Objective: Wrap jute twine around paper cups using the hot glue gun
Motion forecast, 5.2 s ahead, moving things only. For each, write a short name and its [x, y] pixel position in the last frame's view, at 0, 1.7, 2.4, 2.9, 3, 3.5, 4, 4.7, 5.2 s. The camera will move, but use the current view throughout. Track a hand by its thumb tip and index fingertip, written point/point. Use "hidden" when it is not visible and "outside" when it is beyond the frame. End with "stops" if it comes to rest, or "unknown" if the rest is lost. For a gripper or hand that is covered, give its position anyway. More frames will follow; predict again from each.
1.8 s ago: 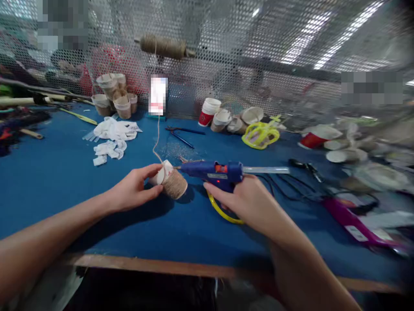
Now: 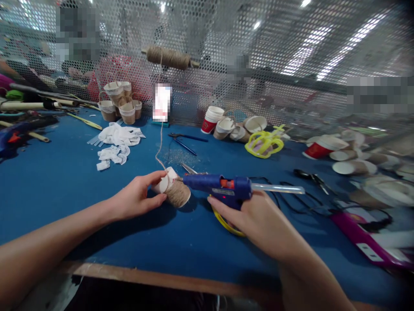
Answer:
white paper cup partly wrapped in jute twine: [175, 188] hidden [180, 196] [180, 195] [179, 195] [180, 192] [177, 194] [176, 197] [174, 197]
blue hot glue gun: [223, 187] [228, 171] stops
strand of jute twine: [159, 150] [169, 141] [183, 142] [180, 142] [180, 142] [179, 141] [178, 142] [178, 143] [176, 145]
right hand: [212, 193]/[207, 198] [172, 166]/[173, 170] [188, 175]/[190, 179] [190, 173]/[190, 182] [190, 173]/[191, 181] [191, 173]/[190, 180] [187, 175]/[187, 183] [185, 178]/[185, 184] [181, 181]/[182, 184]

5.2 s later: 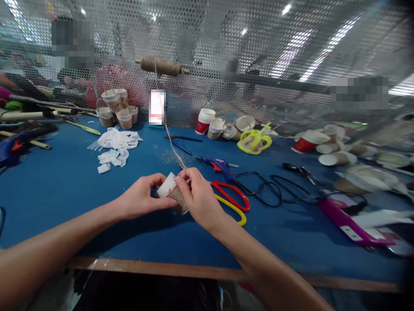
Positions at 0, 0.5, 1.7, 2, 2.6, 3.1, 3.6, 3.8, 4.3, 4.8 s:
white paper cup partly wrapped in jute twine: [173, 193] [173, 193] [175, 188] [175, 187] [176, 185] [172, 182] stops
blue hot glue gun: [220, 167] [220, 167] [219, 165] [219, 164] [219, 153] [215, 177] [212, 182] stops
strand of jute twine: [172, 145] [172, 144] [160, 147] stops
left hand: [176, 199]/[169, 193] [174, 200]/[168, 199] [170, 192]/[168, 195] [167, 191]/[167, 193] [167, 190]/[165, 194] [165, 187]/[164, 191] [166, 187]/[165, 190] [166, 186]/[168, 185] [166, 186]/[170, 182] [166, 186]/[171, 181]
right hand: [178, 177]/[179, 181] [180, 176]/[183, 182] [198, 162]/[198, 162] [219, 164]/[225, 169] [212, 168]/[208, 169] [204, 186]/[211, 195] [201, 190]/[208, 201] [202, 190]/[205, 199] [202, 190]/[205, 201] [202, 191]/[208, 202]

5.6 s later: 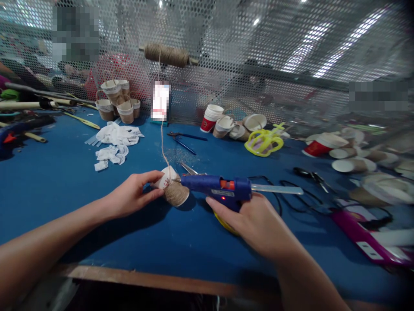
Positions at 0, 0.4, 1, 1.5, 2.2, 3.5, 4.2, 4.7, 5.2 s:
white paper cup partly wrapped in jute twine: [173, 187] [173, 187] [174, 187] [174, 187] [174, 187] [173, 188] [173, 188] [176, 192] [181, 199]
blue hot glue gun: [222, 187] [221, 188] [222, 187] [223, 183] [224, 184] [225, 166] hidden hidden [227, 172]
strand of jute twine: [162, 146] [162, 146] [162, 146] [162, 146] [162, 146] [162, 146] [162, 146] [179, 125] [185, 128]
left hand: [164, 190]/[170, 184] [165, 190]/[171, 184] [165, 190]/[171, 187] [164, 191]/[169, 188] [165, 191]/[169, 189] [163, 193]/[163, 194] [161, 194]/[164, 194] [165, 197]/[168, 196] [168, 204]/[171, 205]
right hand: [211, 194]/[213, 204] [212, 194]/[219, 208] [214, 193]/[215, 204] [216, 191]/[212, 199] [216, 190]/[211, 199] [213, 177]/[221, 184] [190, 156]/[191, 164] [179, 166]/[182, 170] [186, 172]/[190, 177]

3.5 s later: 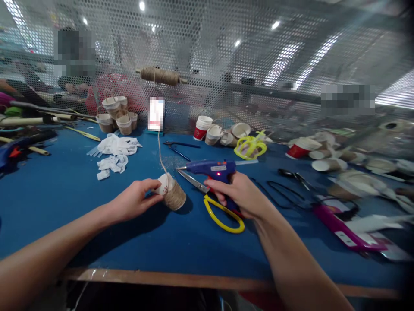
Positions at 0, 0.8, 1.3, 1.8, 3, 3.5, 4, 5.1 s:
white paper cup partly wrapped in jute twine: [171, 192] [171, 192] [174, 195] [179, 200] [170, 201] [166, 199] [172, 199] [192, 229]
blue hot glue gun: [215, 169] hidden hidden [215, 174] [215, 174] [215, 174] [215, 174] [217, 157]
strand of jute twine: [160, 153] [160, 153] [174, 136] [179, 138] [170, 148] [167, 150] [154, 152] [154, 152]
left hand: [162, 197]/[162, 198] [161, 198]/[163, 198] [164, 200]/[167, 200] [167, 206]/[170, 207] [171, 204]/[167, 204] [167, 204]/[166, 204] [168, 202]/[168, 202] [177, 235]/[173, 242]
right hand: [205, 180]/[213, 186] [185, 162]/[186, 170] [176, 171]/[178, 174] [182, 176]/[186, 181] [173, 186]/[175, 191] [169, 190]/[171, 194] [181, 177]/[180, 180] [215, 169]/[218, 169]

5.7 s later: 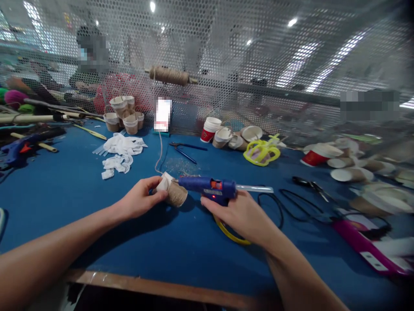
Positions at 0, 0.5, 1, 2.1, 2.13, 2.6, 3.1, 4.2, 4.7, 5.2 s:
left hand: [168, 193]/[170, 192] [168, 195]/[171, 189] [166, 197]/[173, 184] stops
right hand: [205, 197]/[210, 208] [205, 200]/[202, 205] [205, 203]/[203, 208] [212, 204]/[205, 210] stops

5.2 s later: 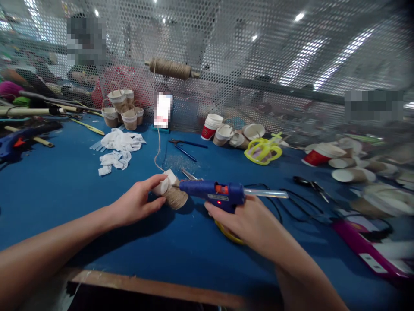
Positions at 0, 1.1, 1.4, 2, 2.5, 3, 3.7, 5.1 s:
white paper cup partly wrapped in jute twine: [173, 190] [172, 190] [172, 190] [177, 188] [184, 190] [182, 226] [179, 217] [189, 200]
blue hot glue gun: [217, 192] [229, 161] [226, 167] [228, 177] stops
strand of jute twine: [159, 149] [159, 149] [159, 149] [159, 149] [159, 149] [159, 149] [183, 156] [188, 151]
left hand: [166, 199]/[171, 180] [164, 199]/[169, 186] [164, 199]/[168, 195] [170, 201]/[172, 195] [160, 177]/[160, 188] [182, 241]/[177, 236] [179, 229]/[180, 223] [160, 178]/[153, 185]
right hand: [211, 203]/[209, 211] [222, 169]/[224, 172] [222, 168]/[225, 179] [182, 193]/[178, 179] [191, 186]/[185, 184] [178, 195]/[169, 196] [188, 193]/[190, 197] [199, 179]/[200, 188]

